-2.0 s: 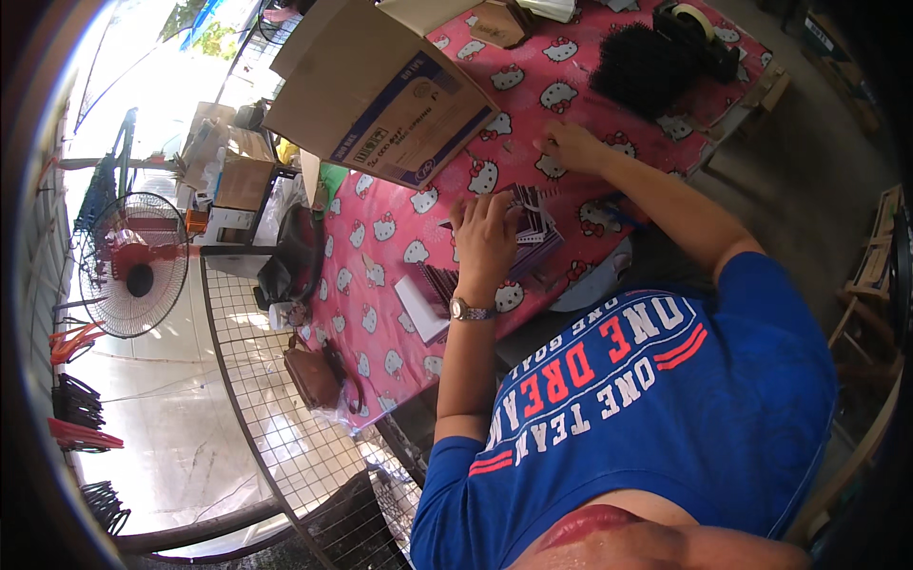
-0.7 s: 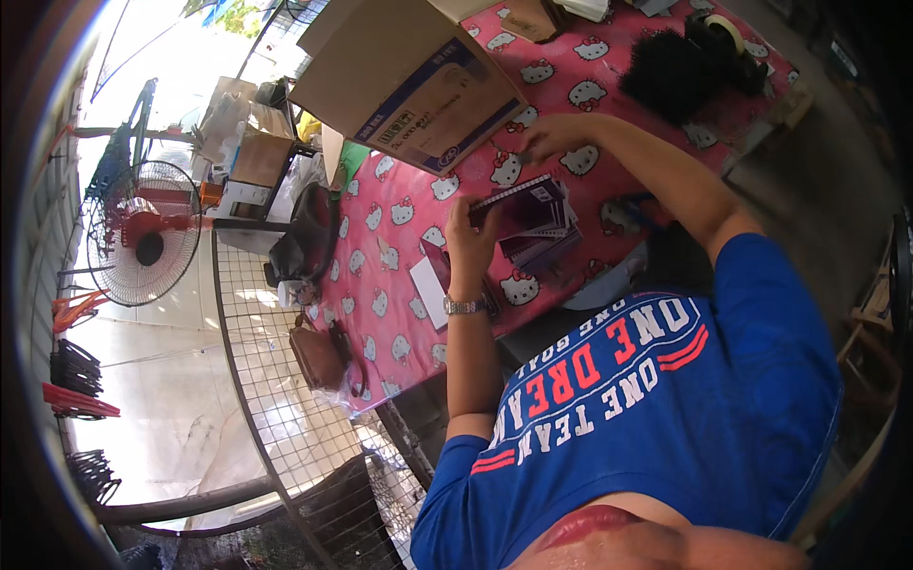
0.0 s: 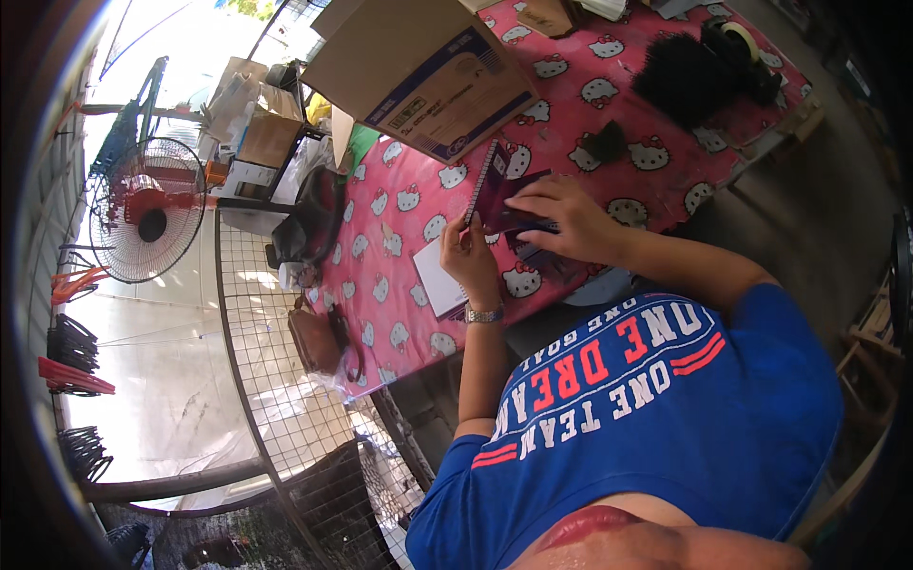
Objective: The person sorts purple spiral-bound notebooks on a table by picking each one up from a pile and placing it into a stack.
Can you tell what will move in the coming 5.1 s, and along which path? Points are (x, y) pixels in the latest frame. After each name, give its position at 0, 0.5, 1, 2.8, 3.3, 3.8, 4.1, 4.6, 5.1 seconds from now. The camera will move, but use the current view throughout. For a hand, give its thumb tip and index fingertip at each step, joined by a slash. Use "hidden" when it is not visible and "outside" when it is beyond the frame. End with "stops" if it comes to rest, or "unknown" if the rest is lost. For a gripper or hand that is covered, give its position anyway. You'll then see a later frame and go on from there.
purple spiral notebook: (494, 182) (439, 213) (438, 271) stops
purple spiral notebook: (528, 184) (528, 184) (528, 184) (545, 197) (543, 202) (543, 201) (535, 200) (528, 196) (534, 185)
dark green block: (605, 142) (605, 142) (605, 142) (605, 142) (580, 164) (565, 161) (557, 148) (527, 158) (560, 141)
blue-handled pliers: (529, 219) (487, 234) (648, 211) stops
left hand: (475, 216)/(473, 215) (425, 253)/(418, 249) (429, 301)/(419, 301) (536, 189)/(534, 177) (544, 197)/(539, 182) (548, 200)/(532, 185) (539, 197)/(522, 180) (515, 197)/(501, 181) (516, 187)/(502, 176)
right hand: (532, 235)/(517, 201) (492, 237)/(480, 226) (642, 168)/(642, 147) (572, 179)/(557, 172) (558, 156)/(550, 153) (563, 173)/(539, 170) (553, 151)/(530, 160) (543, 172)/(516, 172) (560, 157)/(548, 151)

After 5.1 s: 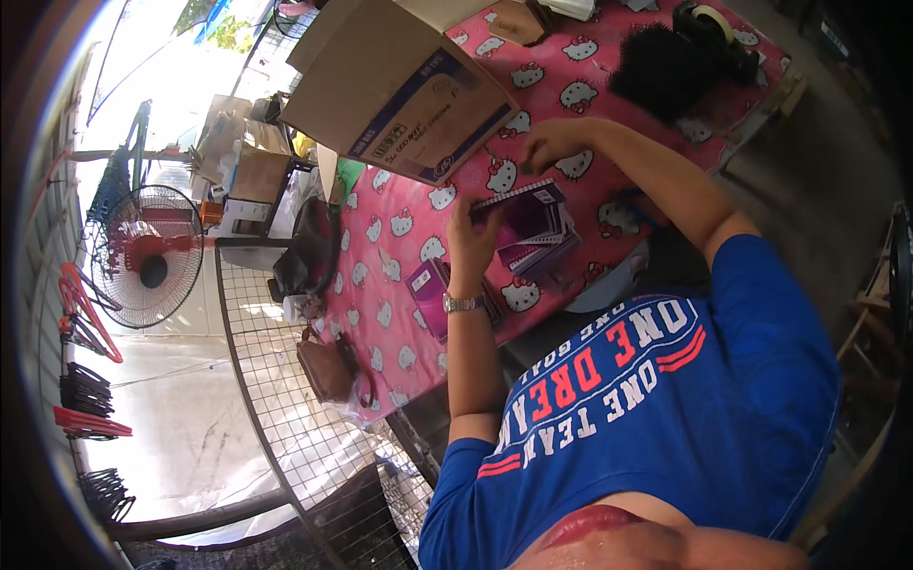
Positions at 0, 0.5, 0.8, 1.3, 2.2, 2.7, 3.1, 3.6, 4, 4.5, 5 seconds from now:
purple spiral notebook: (514, 207) (499, 181) (490, 180) (408, 282) (428, 307) stops
dark green block: (534, 160) (586, 151) (586, 151) (586, 151) (586, 151) (586, 151) (586, 151) (586, 151) (586, 151) (559, 159) (532, 167)
blue-handled pliers: (635, 211) (611, 218) (516, 228) (598, 183) (626, 215) stops
left hand: (499, 208)/(484, 200) (487, 212)/(483, 208) (483, 216)/(477, 212) (390, 267)/(392, 257) (517, 243)/(521, 228) (512, 214)/(506, 203) (515, 210)/(511, 202) (517, 208)/(513, 200) (517, 212)/(511, 199) (534, 212)/(527, 197) (530, 222)/(513, 207)
right hand: (539, 172)/(527, 168) (613, 235)/(603, 196) (534, 242)/(507, 204) (603, 199)/(596, 172) (606, 99)/(588, 82) (544, 189)/(532, 184) (549, 189)/(533, 185) (553, 187)/(527, 188) (554, 200)/(535, 195) (552, 163)/(553, 148) (540, 160)/(511, 168)

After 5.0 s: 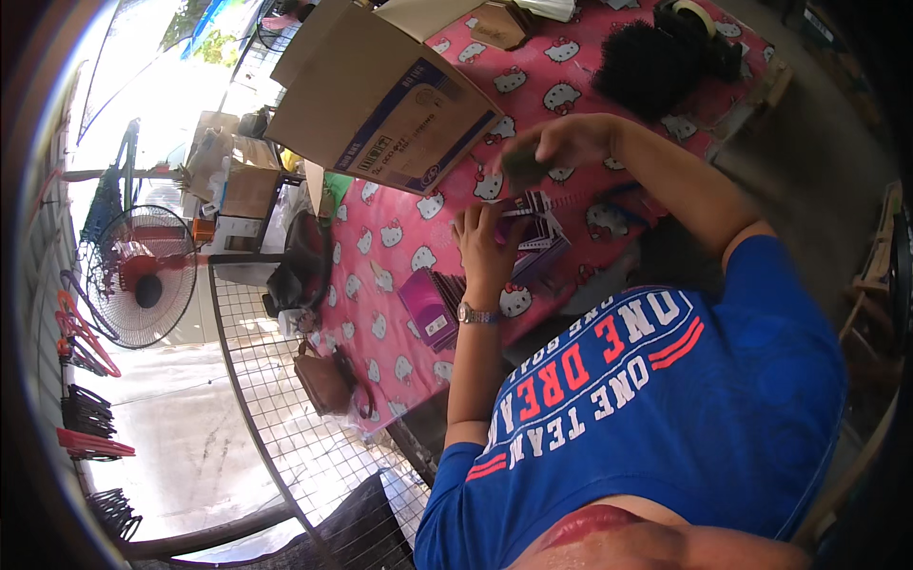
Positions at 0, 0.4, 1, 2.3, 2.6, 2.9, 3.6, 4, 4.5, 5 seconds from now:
purple spiral notebook: (509, 225) (503, 225) (500, 217) (474, 193) (403, 281) (419, 302) stops
dark green block: (522, 165) (516, 175) (501, 181) (569, 147) (569, 147) (569, 147) (569, 147) (569, 147) (569, 147) (553, 169)
blue-handled pliers: (622, 208) (622, 208) (622, 208) (508, 248) (584, 184) (608, 212) stops
left hand: (521, 222)/(503, 207) (495, 220)/(481, 207) (494, 215)/(478, 204) (471, 225)/(460, 210) (404, 310)/(399, 305) (421, 325)/(403, 323) (496, 234)/(495, 224) (499, 216)/(494, 205) (502, 214)/(495, 200) (513, 215)/(507, 202)
right hand: (530, 159)/(501, 168) (532, 191)/(503, 195) (510, 186)/(487, 189) (497, 248)/(484, 227) (581, 198)/(574, 174) (610, 128)/(610, 116) (548, 174)/(531, 166) (537, 181)/(525, 177) (544, 194)/(524, 186) (539, 164)/(537, 147)

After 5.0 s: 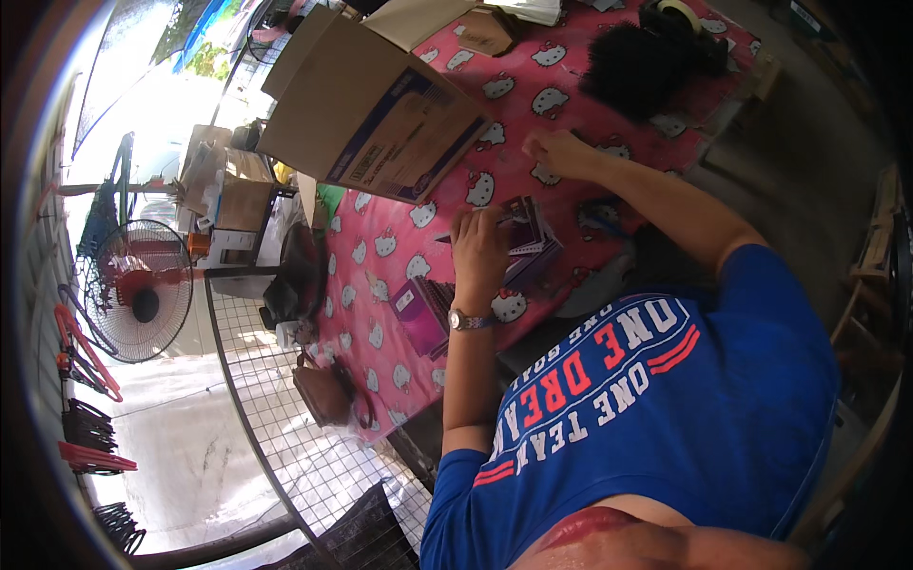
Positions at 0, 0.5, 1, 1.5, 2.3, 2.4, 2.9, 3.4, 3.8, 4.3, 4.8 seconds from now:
purple spiral notebook: (508, 228) (509, 228) (500, 230) (500, 225) (483, 211) (485, 209) (471, 199) (411, 316) stops
dark green block: (545, 175) (530, 199) (502, 185) (488, 190) (545, 169) stops
blue-handled pliers: (602, 215) (602, 215) (602, 215) (602, 215) (581, 219) (534, 228) (510, 256) (605, 214) stops
left hand: (507, 224)/(500, 211) (521, 230)/(501, 214) (494, 232)/(478, 219) (493, 222)/(475, 211) (459, 231)/(457, 224) (462, 230)/(459, 225) (460, 240)/(459, 232) (403, 292)/(398, 282) (464, 263)/(453, 243) (499, 250)/(500, 236) (499, 230)/(495, 219)
right hand: (530, 171)/(528, 154) (549, 201)/(546, 194) (504, 185)/(489, 187) (492, 184)/(468, 196) (581, 232)/(577, 194) (540, 247)/(523, 205) (501, 265)/(486, 246) (597, 194)/(597, 175) (614, 62)/(615, 60) (595, 55)/(590, 51) (520, 210)/(506, 207)

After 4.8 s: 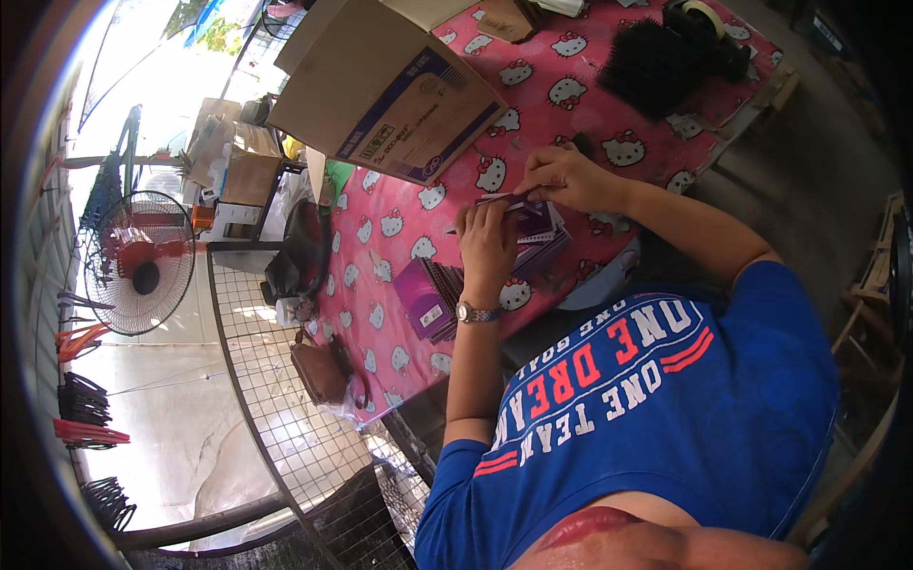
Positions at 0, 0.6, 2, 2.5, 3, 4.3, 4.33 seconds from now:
purple spiral notebook: (516, 219) (522, 223) (512, 215) (514, 213) (515, 213) (519, 198) (519, 197)
dark green block: (578, 145) (578, 145) (509, 175) (508, 166) (574, 151) stops
blue-handled pliers: (620, 207) (620, 207) (620, 207) (620, 207) (620, 207) (513, 239) (514, 239)
left hand: (510, 216)/(506, 204) (523, 212)/(514, 193) (499, 220)/(488, 205) (499, 211)/(487, 202) (487, 208)/(483, 205) (489, 222)/(480, 206) (489, 222)/(480, 206)
right hand: (533, 197)/(520, 193) (530, 195)/(518, 179) (537, 189)/(509, 182) (515, 164)/(491, 167) (616, 217)/(608, 175) (527, 255)/(506, 215) (527, 254)/(507, 216)

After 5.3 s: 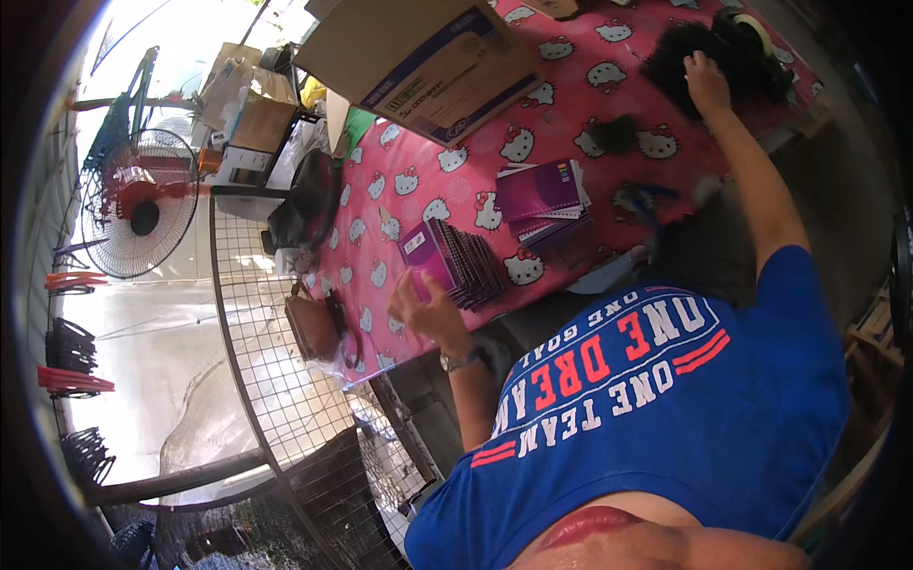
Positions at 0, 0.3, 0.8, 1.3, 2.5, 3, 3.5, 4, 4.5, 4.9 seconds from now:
purple spiral notebook: (536, 190) (529, 190) (535, 203) (542, 204) (534, 203) (551, 198) (540, 201) (546, 201) (549, 179) (549, 172)
dark green block: (613, 135) (613, 135) (613, 135) (613, 135) (597, 134) (576, 161) (544, 156) (547, 157) (615, 132) (615, 132)
blue-handled pliers: (646, 202) (646, 202) (646, 202) (646, 202) (646, 202) (646, 202) (646, 202) (646, 202) (635, 210) (547, 217)
left hand: (429, 275)/(416, 274) (553, 225)/(552, 205) (525, 199)/(527, 175) (538, 193)/(537, 175) (542, 200)/(532, 186) (544, 198)/(529, 183) (528, 196)/(517, 180) (528, 193)/(515, 179) (510, 186)/(510, 180) (515, 192)/(512, 181)
right hand: (682, 67)/(686, 62) (673, 58)/(673, 48) (596, 165)/(579, 147) (569, 171)/(554, 160) (599, 143)/(601, 119) (590, 163)/(551, 157) (571, 171)/(537, 156) (558, 160)/(524, 156) (637, 226)/(636, 185) (558, 238)/(544, 193)

